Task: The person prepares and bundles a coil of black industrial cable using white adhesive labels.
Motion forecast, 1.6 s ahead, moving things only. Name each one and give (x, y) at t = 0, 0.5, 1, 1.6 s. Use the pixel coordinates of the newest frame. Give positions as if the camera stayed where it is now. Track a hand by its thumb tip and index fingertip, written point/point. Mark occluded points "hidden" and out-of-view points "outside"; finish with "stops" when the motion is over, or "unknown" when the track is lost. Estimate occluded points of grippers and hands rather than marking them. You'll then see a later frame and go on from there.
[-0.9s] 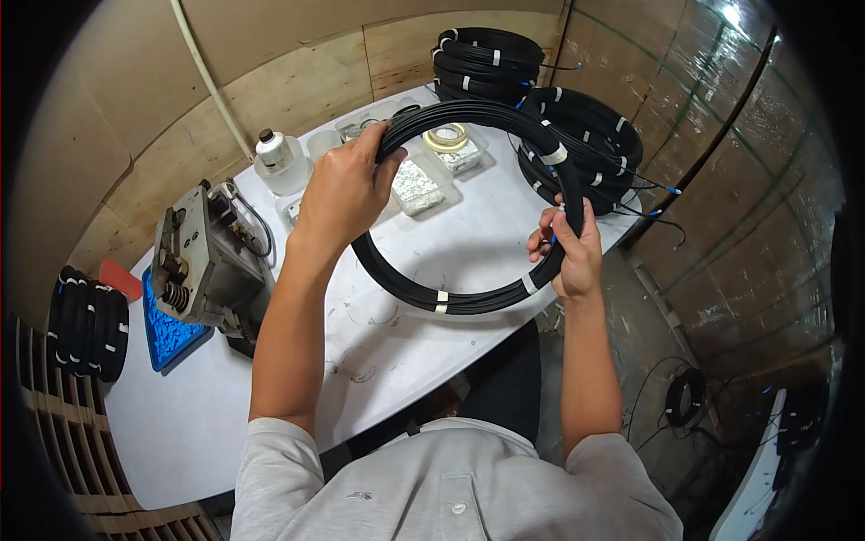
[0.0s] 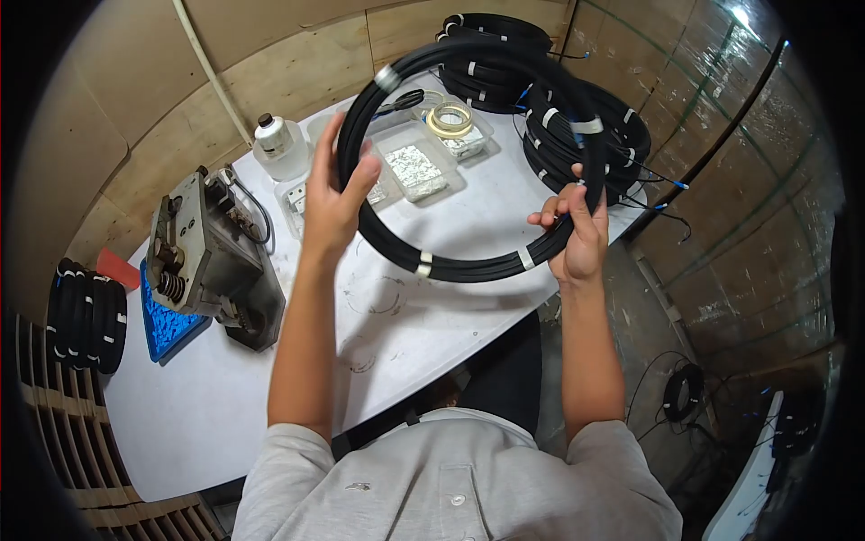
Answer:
black cable coil with white labels: (470, 161) (459, 115) (445, 148) (461, 152)
left hand: (376, 155)/(344, 118) (378, 178)/(379, 183) (350, 151)/(341, 180) (378, 168)/(372, 170)
right hand: (582, 186)/(573, 166) (563, 182)/(559, 155) (582, 151)/(556, 139) (561, 161)/(561, 165)

